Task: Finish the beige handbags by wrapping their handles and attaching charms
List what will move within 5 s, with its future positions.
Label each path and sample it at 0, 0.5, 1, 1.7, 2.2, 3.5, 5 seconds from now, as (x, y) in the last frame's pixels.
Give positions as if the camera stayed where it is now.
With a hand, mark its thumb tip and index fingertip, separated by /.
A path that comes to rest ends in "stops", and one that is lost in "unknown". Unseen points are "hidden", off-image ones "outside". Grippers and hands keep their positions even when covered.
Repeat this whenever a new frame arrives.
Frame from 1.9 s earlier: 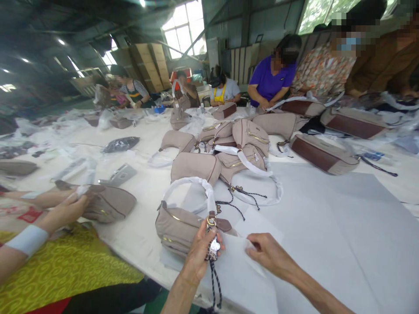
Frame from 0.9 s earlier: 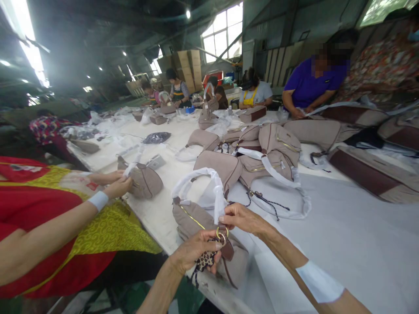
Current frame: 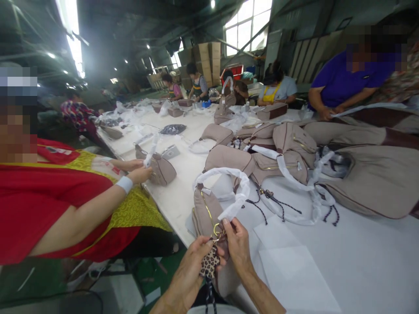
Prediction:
beige handbag with white-wrapped handle: (211, 231) (209, 235) (214, 234) (213, 228) (212, 227) (207, 217) (220, 222)
leopard-print charm with cords: (209, 262) (217, 279) (223, 273) (226, 260) (225, 253) (218, 229) (233, 238)
left hand: (215, 241)/(215, 242) (217, 254)/(218, 256) (224, 249)/(222, 259) (226, 238)/(221, 249) (229, 235)/(231, 228) (227, 219)/(234, 214) (244, 226)/(247, 223)
right hand: (225, 220)/(222, 226) (220, 228)/(216, 229) (224, 226)/(221, 230) (227, 219)/(225, 225) (227, 215)/(225, 219) (233, 192)/(231, 201) (239, 235)/(243, 234)

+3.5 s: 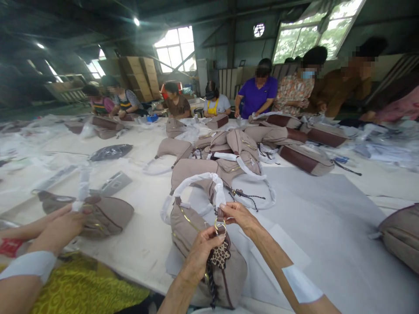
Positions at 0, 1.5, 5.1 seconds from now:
beige handbag with white-wrapped handle: (203, 247) (218, 244) (211, 248)
leopard-print charm with cords: (220, 254) (236, 254) (243, 267)
small white tissue paper sheet: (274, 266) (274, 266) (249, 258)
left hand: (225, 237)/(228, 227) (243, 236)/(242, 231) (246, 247)/(242, 248)
right hand: (221, 205)/(220, 215) (242, 248)/(242, 244) (244, 237)/(234, 234)

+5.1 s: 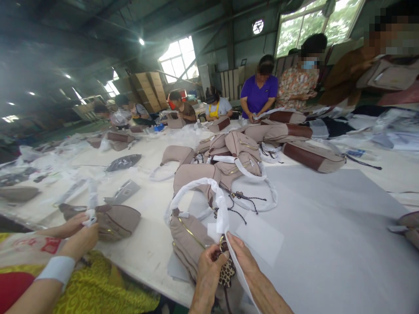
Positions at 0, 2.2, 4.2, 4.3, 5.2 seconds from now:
leopard-print charm with cords: (227, 270) hidden (235, 268) (232, 267) (233, 264)
small white tissue paper sheet: (237, 262) (229, 257) (244, 245) (242, 245) (238, 235)
right hand: (228, 241)/(220, 237) (230, 229)/(224, 228) (264, 248)/(258, 232) unknown

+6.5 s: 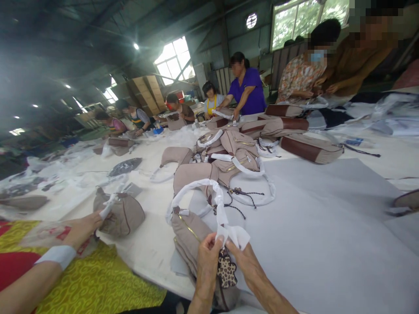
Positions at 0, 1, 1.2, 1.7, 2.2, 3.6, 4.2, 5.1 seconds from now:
beige handbag with white-wrapped handle: (196, 249) (190, 246) (190, 245) (193, 247) (196, 244) (208, 243) (209, 244) (207, 247)
leopard-print charm with cords: (227, 270) (220, 274) (221, 271) (224, 266) (220, 260) (240, 231) (237, 235) (233, 256)
small white tissue paper sheet: (234, 236) (216, 244) (218, 241) (221, 239) (230, 235) (242, 222) (246, 221) (268, 235)
left hand: (222, 236)/(223, 233) (217, 238)/(217, 241) (219, 241)/(219, 240) (216, 225)/(223, 225) (229, 225)/(226, 228) (232, 228)/(230, 218) (227, 232)/(213, 221) (232, 248)/(229, 243)
right hand: (227, 238)/(226, 228) (216, 249)/(210, 236) (218, 247)/(209, 235) (225, 244)/(213, 231) (228, 263)/(220, 243) (243, 210)/(234, 205) (248, 217)/(244, 217) (238, 248)/(238, 252)

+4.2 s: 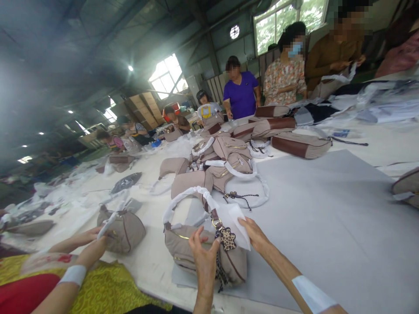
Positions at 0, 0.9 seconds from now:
leopard-print charm with cords: (227, 238) (221, 259)
small white tissue paper sheet: (234, 224) (251, 235)
left hand: (216, 237)/(203, 228) (218, 251)/(217, 246)
right hand: (237, 220)/(235, 220) (223, 251)/(225, 254)

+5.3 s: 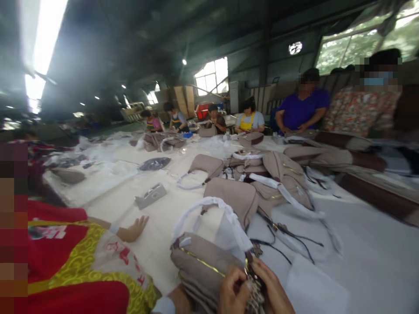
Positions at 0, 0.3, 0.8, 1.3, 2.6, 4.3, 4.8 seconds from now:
beige handbag with white-wrapped handle: hidden (217, 275) (228, 284) (226, 294) (226, 280) (223, 296) (229, 284)
leopard-print charm with cords: hidden (260, 303) outside outside (287, 299) (278, 297) (282, 290)

